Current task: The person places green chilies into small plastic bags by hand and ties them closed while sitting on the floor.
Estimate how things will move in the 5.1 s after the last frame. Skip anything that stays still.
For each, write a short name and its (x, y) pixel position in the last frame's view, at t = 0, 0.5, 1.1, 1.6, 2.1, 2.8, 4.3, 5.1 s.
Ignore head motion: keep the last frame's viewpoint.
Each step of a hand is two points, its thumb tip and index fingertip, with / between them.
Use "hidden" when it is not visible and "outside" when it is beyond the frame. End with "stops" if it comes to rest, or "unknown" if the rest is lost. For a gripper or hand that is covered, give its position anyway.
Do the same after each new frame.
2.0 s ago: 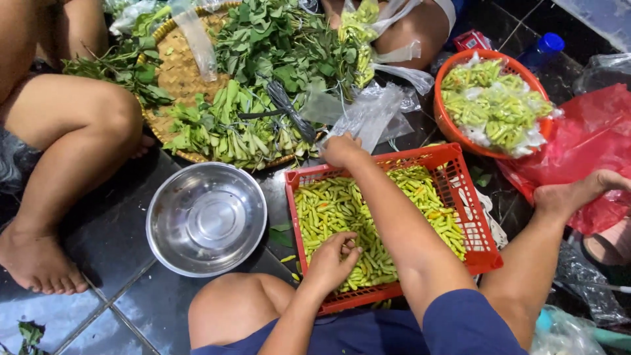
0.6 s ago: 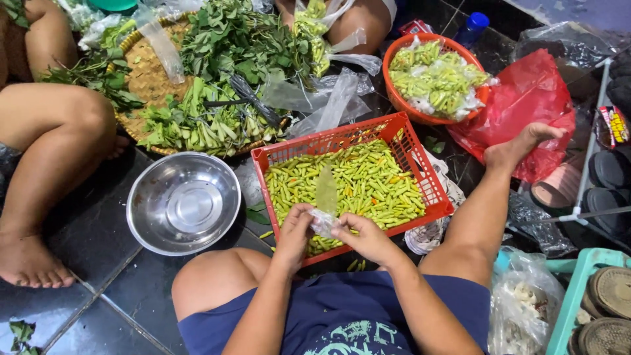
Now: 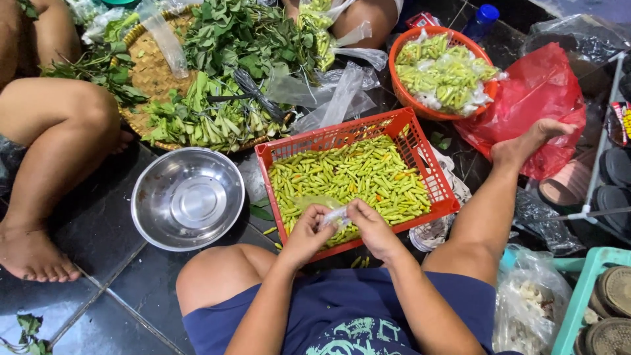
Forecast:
clear plastic bag: (327, 212) (331, 211) (332, 216) (330, 217) (321, 207) (316, 201) stops
handful of green chilies: hidden hidden hidden hidden hidden hidden (337, 183) (321, 195)
left hand: (335, 230)/(332, 215) (323, 224)/(323, 214) (321, 221)/(318, 210) (326, 223)/(325, 219) (333, 219)/(320, 184) (329, 212)/(312, 180) (332, 208)/(315, 179) (334, 208)/(314, 179)
right hand: (349, 207)/(347, 214) (339, 213)/(338, 219) (344, 224)/(344, 202) (342, 224)/(337, 219) (335, 196)/(324, 188) (321, 213)/(330, 184) (338, 197)/(325, 183) (313, 165)/(314, 165)

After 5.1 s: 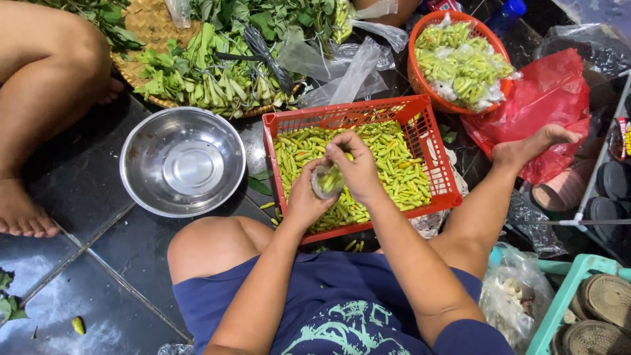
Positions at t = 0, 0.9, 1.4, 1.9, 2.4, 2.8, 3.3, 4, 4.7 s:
handful of green chilies: hidden hidden hidden hidden (364, 185) (345, 181) (334, 187) (326, 188) (334, 183)
left hand: (340, 194)/(323, 161) (339, 197)/(316, 157) (339, 194)/(316, 157) (339, 194)/(317, 155) (342, 196)/(322, 157) (342, 200)/(326, 159) (344, 198)/(326, 158) (343, 202)/(323, 155) (350, 206)/(328, 160)
right hand: (327, 146)/(328, 146) (335, 190)/(337, 181) (320, 227)/(334, 187) (339, 224)/(341, 197) (364, 195)/(356, 182) (347, 194)/(335, 175) (348, 188)/(334, 177) (342, 177)/(325, 166) (347, 172)/(348, 167)

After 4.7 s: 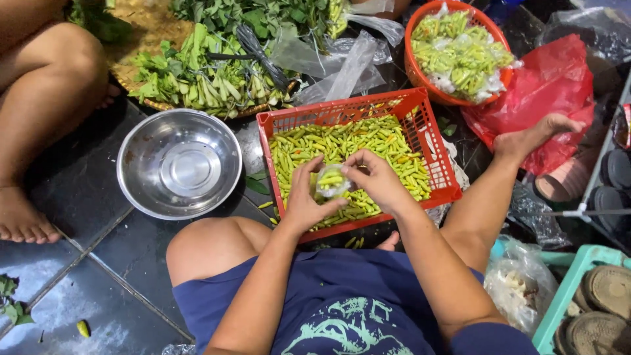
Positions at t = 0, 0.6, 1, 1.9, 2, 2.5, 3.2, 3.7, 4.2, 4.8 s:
clear plastic bag: (332, 182) (330, 183) (340, 183) (360, 185) (370, 181) (377, 164) (307, 183) (340, 208) (324, 214) (335, 207)
left hand: (347, 203)/(323, 158) (312, 173)/(311, 174) (339, 214)/(306, 152) (334, 215)/(333, 185) (327, 212)/(327, 186) (335, 208)/(321, 174) (278, 181)/(308, 168) (326, 231)/(334, 186) (315, 197)/(290, 178) (327, 209)/(309, 163)
right hand: (343, 170)/(344, 165) (351, 195)/(364, 138) (335, 169)/(321, 178) (412, 142)/(420, 129) (541, 131)/(540, 115) (364, 159)/(352, 165) (350, 197)/(337, 188) (327, 197)/(323, 192) (330, 196)/(324, 191) (330, 209)/(339, 170)

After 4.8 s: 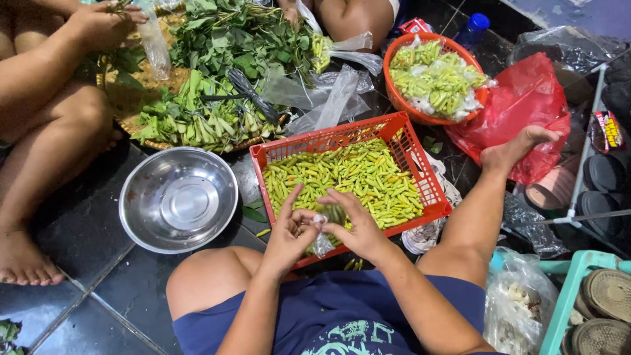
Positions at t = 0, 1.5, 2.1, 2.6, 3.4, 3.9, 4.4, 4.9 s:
clear plastic bag: (326, 226) (326, 226) (417, 90) hidden hidden hidden hidden hidden
clear plastic bag: (287, 94) (287, 94) (287, 94) (273, 76) (253, 139) (300, 176) (339, 192) (322, 213)
left hand: (319, 229)/(299, 186) (326, 229)/(325, 226) (303, 201)/(296, 191) (311, 202)/(308, 193) (317, 203)/(303, 188) (327, 222)/(323, 218) (319, 225)/(320, 221) (312, 220)/(308, 212)
right hand: (322, 228)/(327, 190) (323, 237)/(317, 215) (438, 84)/(422, 92) (296, 95)/(300, 81) (313, 197)/(295, 170) (352, 204)/(349, 195) (341, 224)/(337, 216) (325, 236)/(328, 228)

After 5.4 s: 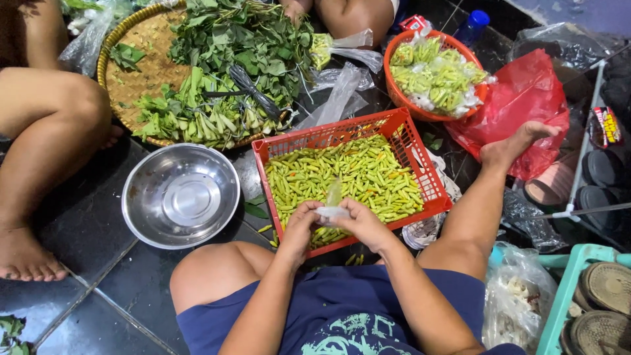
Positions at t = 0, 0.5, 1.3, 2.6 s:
clear plastic bag: (332, 205) (338, 210) (333, 214) (310, 188)
left hand: (317, 216)/(320, 206) (331, 232)/(329, 215) (339, 242)/(328, 185) (330, 204)/(311, 175)
right hand: (333, 220)/(336, 216) (352, 213)/(350, 197) (340, 224)/(343, 206) (311, 193)/(312, 163)

